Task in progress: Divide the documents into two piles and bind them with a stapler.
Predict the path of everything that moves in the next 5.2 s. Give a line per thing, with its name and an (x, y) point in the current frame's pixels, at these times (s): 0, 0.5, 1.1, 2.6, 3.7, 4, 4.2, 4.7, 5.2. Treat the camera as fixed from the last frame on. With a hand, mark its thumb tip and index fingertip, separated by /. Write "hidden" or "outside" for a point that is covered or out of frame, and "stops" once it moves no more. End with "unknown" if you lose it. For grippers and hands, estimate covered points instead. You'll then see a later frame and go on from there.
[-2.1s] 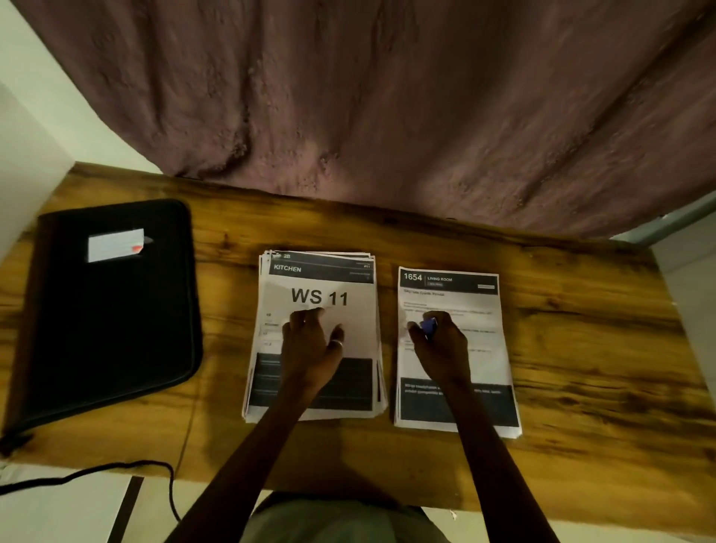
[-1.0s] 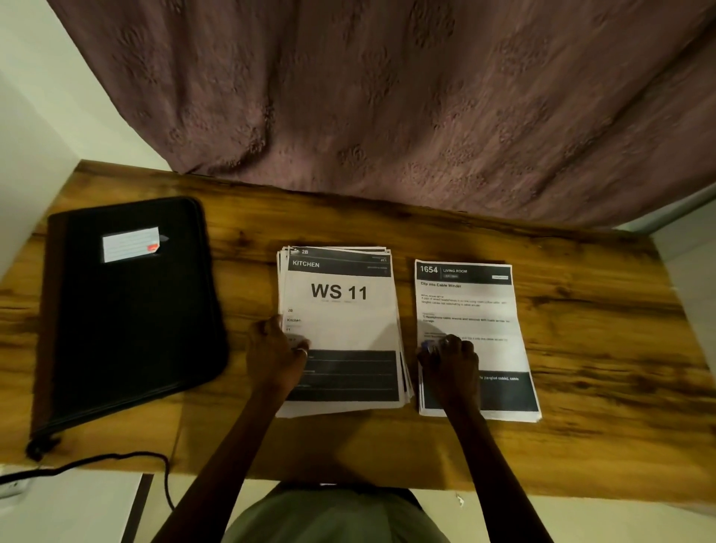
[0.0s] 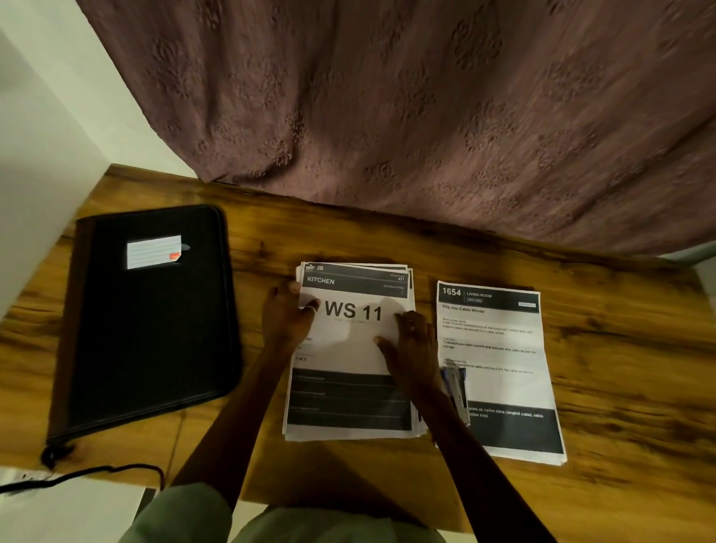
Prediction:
WS 11 Kitchen sheet: (351, 347) (354, 349) (291, 343) (324, 351) (275, 359) (283, 360) (292, 362) (259, 367) hidden
Tray Delivery printed sheet: hidden (316, 285) (383, 352) (398, 351) (289, 463) (299, 459) (306, 456) (307, 455) hidden
2933 Living Room sheet: hidden hidden hidden hidden (379, 347) (407, 305) (453, 265) (336, 347) (309, 353)
left hand: (317, 301)/(301, 290) (326, 325)/(316, 308) (251, 327)/(251, 318) (276, 326)/(277, 317) (226, 341)/(225, 334) (236, 341)/(234, 334) (245, 340)/(240, 332) (240, 332)/(255, 332) (263, 346)/(250, 330)
right hand: (376, 342)/(398, 317) (376, 342)/(402, 314) (386, 338)/(413, 326) (384, 328)/(385, 319) (409, 339)/(415, 336) (465, 299)/(465, 293) (510, 278)/(508, 281) (392, 332)/(392, 328) (394, 339)/(417, 331)

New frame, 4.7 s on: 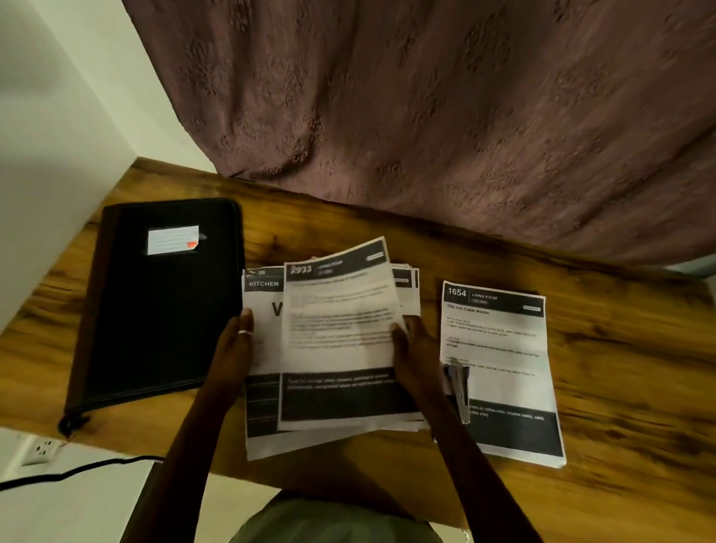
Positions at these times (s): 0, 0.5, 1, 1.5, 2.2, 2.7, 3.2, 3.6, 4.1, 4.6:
2933 Living Room sheet: (341, 338) (315, 342) (300, 329) (301, 332) (310, 342) hidden hidden hidden hidden hidden
3562 Kitchen sheet: (407, 293) (407, 293) (392, 343) (431, 297) (400, 313) (314, 352) (308, 345) (303, 347) stops
2732 Living Room sheet: hidden hidden hidden hidden hidden (394, 311) (390, 339) (389, 339) (392, 334) (428, 301)
left hand: (251, 317)/(264, 319) (272, 333)/(260, 317) (255, 326)/(248, 313) (256, 328)/(254, 317) (266, 331)/(267, 318) (277, 329)/(272, 320) (268, 328)/(265, 314) (262, 329)/(261, 316) (270, 332)/(267, 321) (267, 331)/(257, 309)
right hand: (396, 326)/(396, 322) (398, 334)/(421, 328) (419, 330)/(425, 331) (498, 285)/(496, 282) (432, 306)/(429, 304) (375, 322)/(378, 322) (405, 332)/(420, 328) (417, 326)/(421, 328) (411, 327)/(420, 323) (474, 304)/(476, 306)

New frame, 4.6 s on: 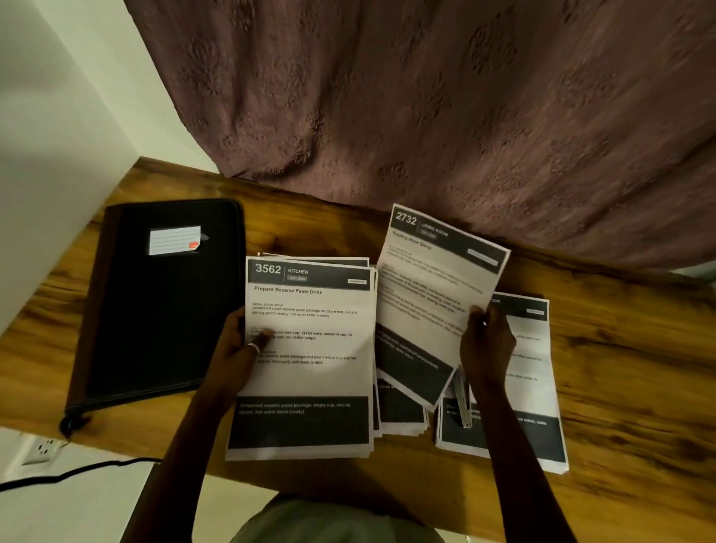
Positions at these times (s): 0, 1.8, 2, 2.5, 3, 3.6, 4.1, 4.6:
Tray Delivery printed sheet: hidden (316, 303) (304, 310) (290, 301) (294, 302) (273, 279) hidden hidden
3562 Kitchen sheet: (305, 354) (313, 385) (312, 385) (315, 383) (314, 378) (319, 337) (328, 348) (339, 309)
2732 Living Room sheet: (431, 305) (460, 161) (384, 200) (370, 214) (367, 200) (391, 315) (401, 304) (440, 270)
left hand: (268, 334)/(259, 311) (278, 345)/(293, 342) (278, 348)/(295, 342) (267, 344)/(282, 341) (273, 340)/(279, 341) (263, 325)/(267, 326) (293, 331)/(287, 318) (308, 320)/(301, 302)
right hand: (477, 308)/(479, 310) (528, 192)/(523, 200) (459, 192)/(454, 186) (437, 189)/(432, 181) (430, 178)/(424, 168) (396, 305)/(391, 305) (367, 313)/(364, 314) (395, 316)/(398, 291)

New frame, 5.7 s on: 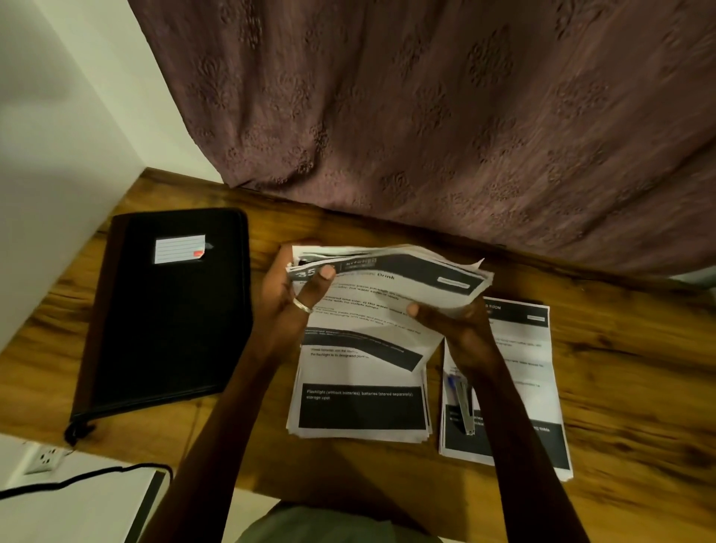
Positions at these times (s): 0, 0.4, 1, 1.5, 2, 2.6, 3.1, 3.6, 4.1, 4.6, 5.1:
blue and silver stapler: (461, 403) (461, 403) (461, 403) (461, 403) hidden hidden (477, 391) (487, 369) (391, 303) (369, 302) (365, 289)
3562 Kitchen sheet: (378, 308) (373, 305) (376, 312) (374, 378) (373, 392) (366, 387) (325, 384) (344, 385) stops
left hand: (325, 266)/(322, 249) (312, 271)/(316, 253) (317, 261)/(319, 252) (307, 262)/(315, 266) (303, 279)/(315, 291) (321, 301)/(321, 299) (294, 309)/(298, 307) (317, 307)/(320, 302) (340, 301)/(343, 302) (343, 308)/(341, 320) (346, 312)/(346, 317)
right hand: (415, 309)/(427, 275) (406, 312)/(419, 284) (417, 286)/(418, 273) (412, 327)/(407, 317) (420, 344)/(419, 336) (416, 346)/(419, 338) (455, 381)/(482, 385) (472, 345)/(477, 344) (354, 258)/(356, 245) (358, 305)/(362, 291) (379, 294)/(380, 291)

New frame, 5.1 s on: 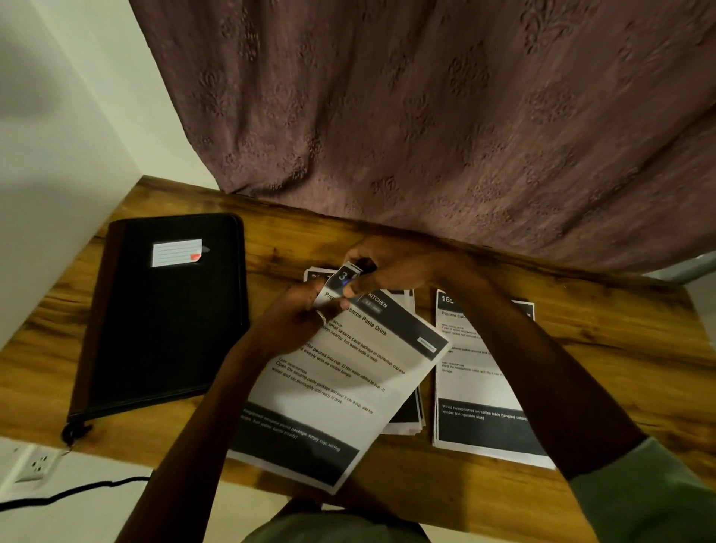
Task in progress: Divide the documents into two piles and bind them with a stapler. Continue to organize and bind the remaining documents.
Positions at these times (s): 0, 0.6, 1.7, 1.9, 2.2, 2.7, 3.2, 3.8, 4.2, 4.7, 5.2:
blue and silver stapler: (358, 270) (375, 254) (538, 346) (553, 350) (545, 360) (503, 380) (448, 423) (437, 438) (441, 448) (438, 467) (441, 465)
3562 Kitchen sheet: (341, 372) (342, 370) (453, 346) (483, 362) (486, 364) (488, 365) (482, 363) stops
left hand: (340, 305)/(340, 310) (340, 299)/(341, 299) (401, 343)/(398, 336) (435, 358)/(431, 351) (440, 361)/(433, 354) (439, 361)/(435, 344) (361, 382)/(358, 363) (341, 389)/(313, 355) (340, 388)/(303, 351) (338, 389)/(302, 352) (332, 371)/(298, 337)
right hand: (371, 290)/(372, 288) (361, 271)/(355, 259) (506, 342)/(506, 338) (524, 347)/(528, 347) (526, 356)/(535, 355) (485, 379)/(499, 371) (431, 420)/(445, 415) (434, 430)/(450, 428) (434, 458)/(440, 443) (436, 470)/(433, 441) (372, 357)/(389, 332)

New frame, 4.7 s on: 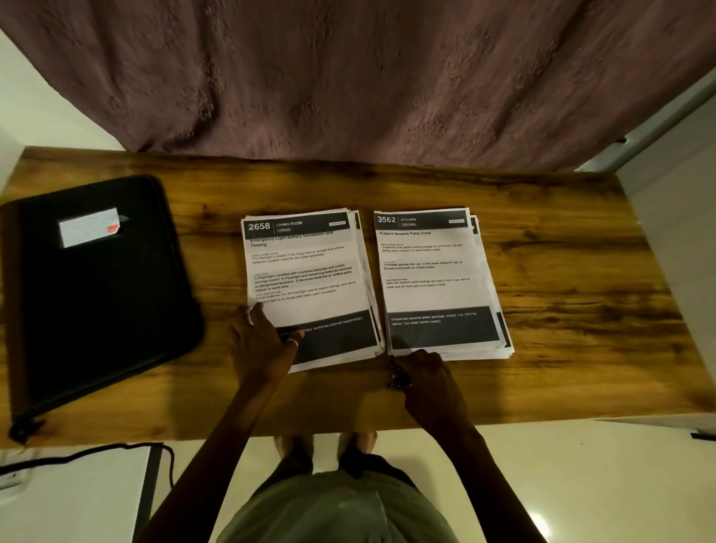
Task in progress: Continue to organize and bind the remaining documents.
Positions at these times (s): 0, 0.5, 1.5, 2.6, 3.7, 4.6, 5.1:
2658 Living Room sheet: (308, 286) (308, 286) (305, 290) (305, 280) (262, 299) (287, 291) (253, 294)
printed sheet with black stripes: hidden hidden hidden hidden (350, 258) (364, 262) (314, 270)
left hand: (299, 332)/(255, 304) (289, 316)/(247, 290) (295, 309)/(279, 287) (262, 283)/(260, 277) (219, 302)/(220, 291) (243, 287)/(246, 281) (209, 293)/(210, 285)
right hand: (403, 383)/(397, 359) (324, 294)/(338, 267) (329, 296)/(361, 263) (369, 267)/(369, 264) (386, 265)/(389, 255) (360, 273)/(355, 267) (357, 292)/(382, 281)

